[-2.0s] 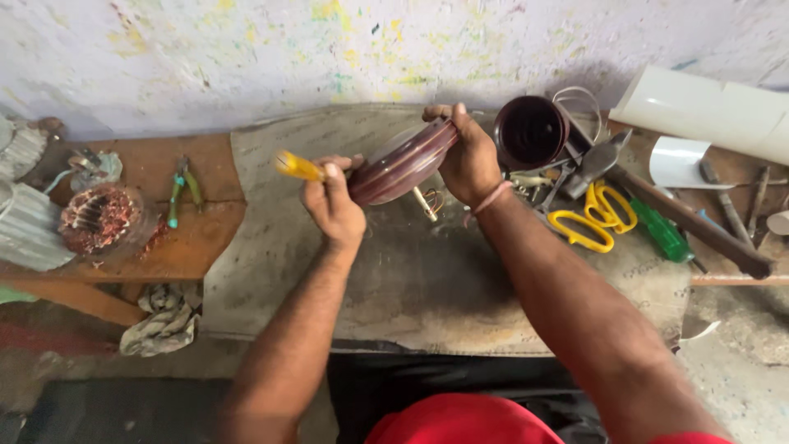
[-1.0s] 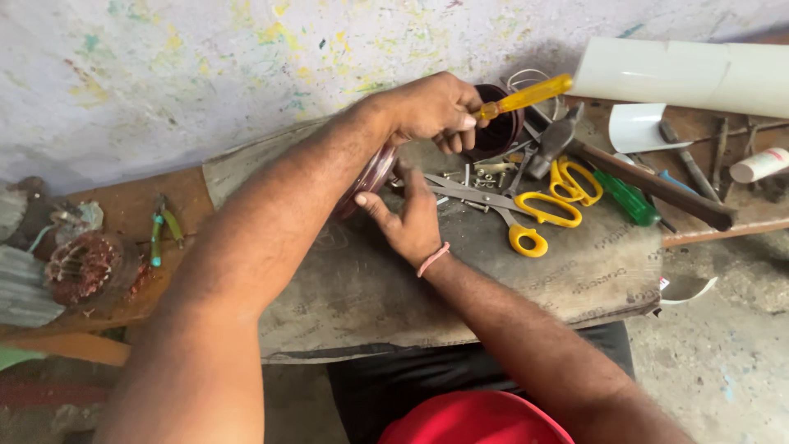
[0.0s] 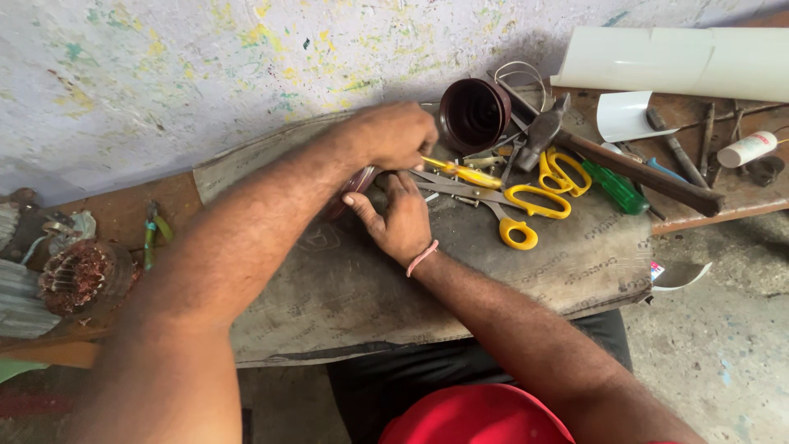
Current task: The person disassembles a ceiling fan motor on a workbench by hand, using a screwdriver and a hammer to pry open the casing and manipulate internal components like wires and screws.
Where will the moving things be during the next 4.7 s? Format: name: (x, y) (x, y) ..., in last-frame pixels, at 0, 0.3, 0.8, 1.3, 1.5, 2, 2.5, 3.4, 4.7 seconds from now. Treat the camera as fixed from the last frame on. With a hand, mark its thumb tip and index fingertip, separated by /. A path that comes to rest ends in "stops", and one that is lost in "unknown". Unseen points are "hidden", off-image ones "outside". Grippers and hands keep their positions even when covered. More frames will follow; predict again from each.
maroon ceiling fan motor: (355, 187) (346, 194) (317, 177) (318, 183) (319, 186) (317, 188) (315, 188) (314, 190) (307, 191)
yellow-handled screwdriver: (454, 170) (450, 171) (376, 96) (382, 107) (385, 114) (386, 131) (393, 130) (378, 138) (369, 128)
hammer with wooden handle: (604, 158) (604, 158) (591, 150) (606, 96) (547, 142) (466, 106) (483, 105) (454, 125) (460, 131)
left hand: (419, 171)/(419, 160) (406, 162)/(404, 159) (335, 130)/(330, 116) (338, 136)/(333, 121) (340, 143)/(337, 129) (340, 154)/(335, 136) (336, 165)/(330, 131) (339, 159)/(331, 140) (322, 154)/(315, 142)
right hand: (347, 200)/(372, 181) (354, 215)/(382, 186) (588, 159)/(605, 149) (586, 120)/(612, 111) (524, 140)/(530, 139) (445, 92)/(452, 97) (463, 97)/(476, 83) (438, 114)/(452, 112) (449, 130)/(452, 116)

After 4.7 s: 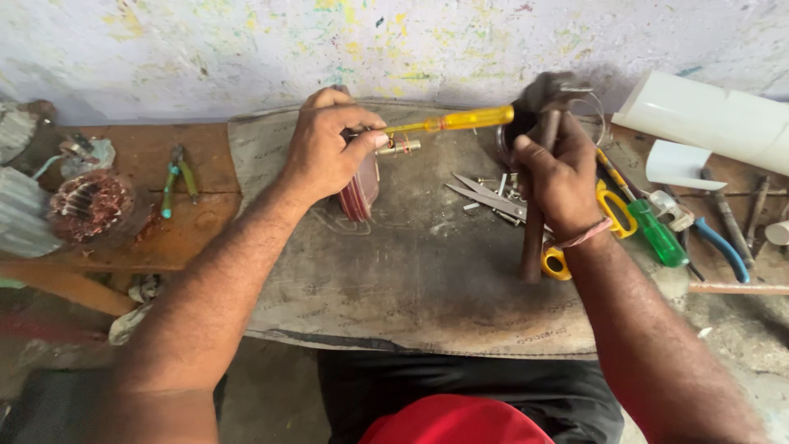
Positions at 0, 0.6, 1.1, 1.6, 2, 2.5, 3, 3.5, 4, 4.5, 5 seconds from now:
yellow-handled screwdriver: (438, 123) (443, 121) (450, 124) (460, 133) (445, 137) (447, 129) (434, 131) (437, 130) (435, 130) (424, 130) (420, 125)
hammer with wooden handle: (544, 148) (583, 136) (554, 156) (561, 123) (530, 137) (549, 169) (547, 166) (549, 167) (553, 163) (543, 160) (551, 157)
left hand: (383, 140)/(378, 126) (387, 139)/(382, 128) (395, 137)/(391, 125) (396, 153)/(392, 129) (395, 147)/(392, 133) (388, 145)/(384, 132) (382, 143)/(377, 132) (384, 144)/(379, 133) (383, 142)/(379, 134) (372, 144)/(367, 137) (366, 141)/(361, 134)
right hand: (522, 144)/(530, 131) (551, 132)/(559, 129) (530, 154)/(543, 150) (526, 106)/(544, 98) (517, 112)/(519, 119) (534, 170)/(541, 164) (528, 164)/(536, 153) (531, 165)/(537, 157) (535, 161)/(543, 153) (525, 157)/(535, 151) (528, 157)/(538, 155)

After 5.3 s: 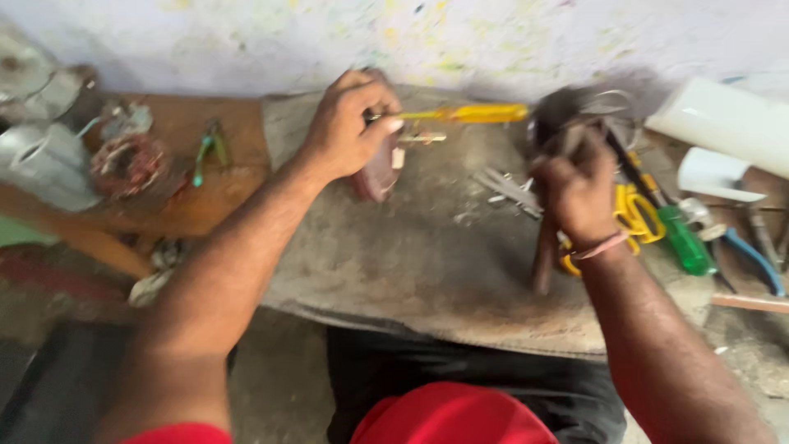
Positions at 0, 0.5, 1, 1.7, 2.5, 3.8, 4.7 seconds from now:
maroon ceiling fan motor: (378, 158) (421, 131) (438, 147) (437, 160) (437, 160) (437, 160) (439, 152)
yellow-handled screwdriver: (454, 115) (526, 175) (549, 192) (531, 190) (530, 192) (525, 191) (541, 188)
hammer with wooden handle: (562, 158) (686, 206) (678, 218) (677, 210) stops
long metal screw: hidden hidden hidden hidden (392, 158) (372, 153) hidden
left hand: (393, 124)/(390, 110) (478, 164)/(482, 155) (521, 167)/(515, 167) (374, 151)/(383, 134) (384, 169)/(395, 157) (366, 155)/(380, 145) (495, 170)/(500, 153)
right hand: (536, 164)/(542, 145) (636, 220)/(651, 208) (615, 208)/(625, 189) (550, 208)/(552, 200) (546, 212)/(553, 199) (542, 214)/(550, 193) (550, 203)/(551, 194)

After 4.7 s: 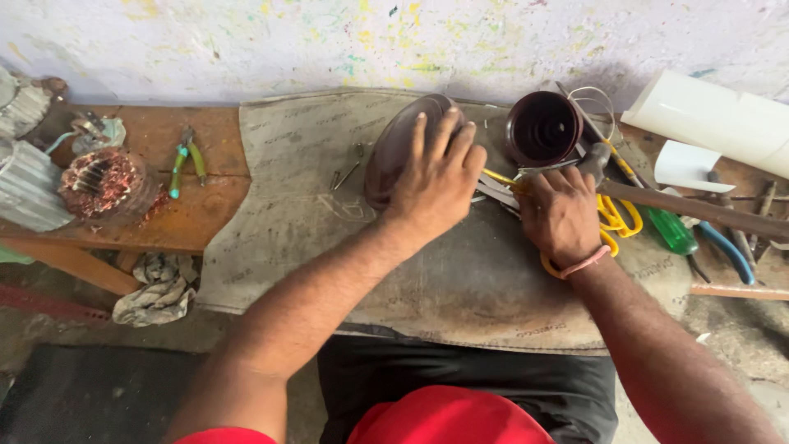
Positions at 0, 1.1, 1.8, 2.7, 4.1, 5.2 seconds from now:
maroon ceiling fan motor: (411, 150) (383, 132) (368, 157) (427, 153) stops
yellow-handled screwdriver: (510, 184) (562, 206) stops
left hand: (466, 167)/(470, 150) (410, 105)/(407, 74) (325, 146)/(319, 148) (402, 195)/(402, 190) (449, 201)/(450, 195) (429, 177)/(423, 175)
right hand: (522, 197)/(523, 188) (481, 219)/(488, 195) (386, 122)/(396, 122) (490, 196)/(495, 186) (491, 198)/(496, 198) (489, 198)/(494, 197)

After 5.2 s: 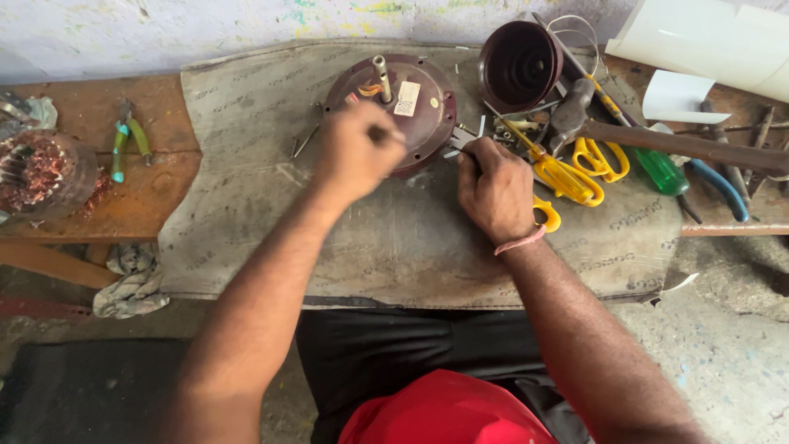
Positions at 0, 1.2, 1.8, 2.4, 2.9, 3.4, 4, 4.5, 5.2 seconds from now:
maroon ceiling fan motor: (392, 113) (397, 109) (399, 112) (396, 113) (400, 121) (403, 126) stops
yellow-handled screwdriver: (541, 158) (550, 179) (508, 185) (497, 154) (491, 162) (497, 169) (497, 207) (491, 191) (481, 166)
left hand: (396, 137)/(389, 135) (403, 76)/(388, 78) (404, 79)/(389, 82) (404, 82)/(387, 84) (412, 94)/(380, 68) (413, 100)/(378, 72) (411, 103)/(379, 77) (409, 105)/(376, 76) (416, 112)/(376, 76)
right hand: (462, 155)/(468, 153) (581, 197)/(586, 182) (528, 202)/(530, 181) (523, 167)/(522, 156) (511, 173)/(511, 168) (521, 188)/(519, 178) (519, 229)/(516, 221) (475, 164)/(478, 146) (512, 194)/(508, 182)

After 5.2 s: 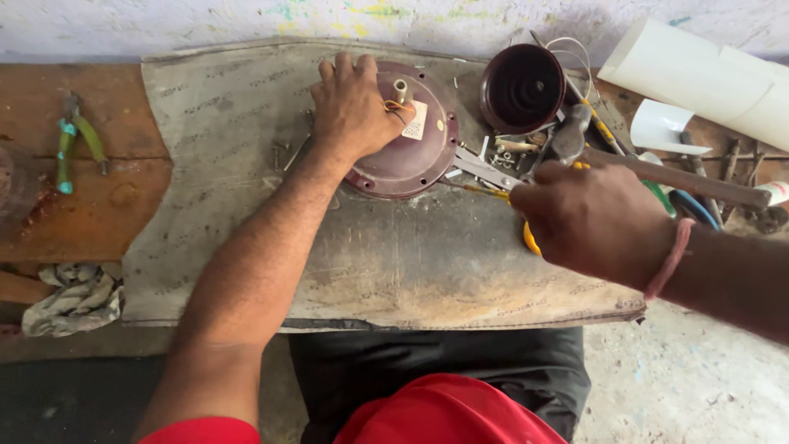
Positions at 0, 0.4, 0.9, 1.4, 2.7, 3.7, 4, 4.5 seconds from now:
maroon ceiling fan motor: (396, 131) (400, 131) (397, 133) (398, 133) (396, 137) (395, 137) (400, 147) (393, 133)
yellow-handled screwdriver: (503, 194) (498, 184) (493, 168) (504, 179) (501, 179) (478, 159) (515, 230) (514, 228)
left hand: (412, 113)/(369, 67) (415, 112)/(371, 62) (412, 115)/(367, 68) (414, 115)/(370, 68) (409, 125)/(371, 75) (409, 120)/(375, 76) (413, 129)/(381, 80) (407, 118)/(378, 75)
right hand: (527, 220)/(521, 206) (522, 190)/(527, 192) (515, 167)/(499, 170) (521, 193)/(519, 191) (522, 210)/(493, 181) (505, 136)/(487, 149) (532, 242)/(512, 232) (545, 260)/(517, 234)

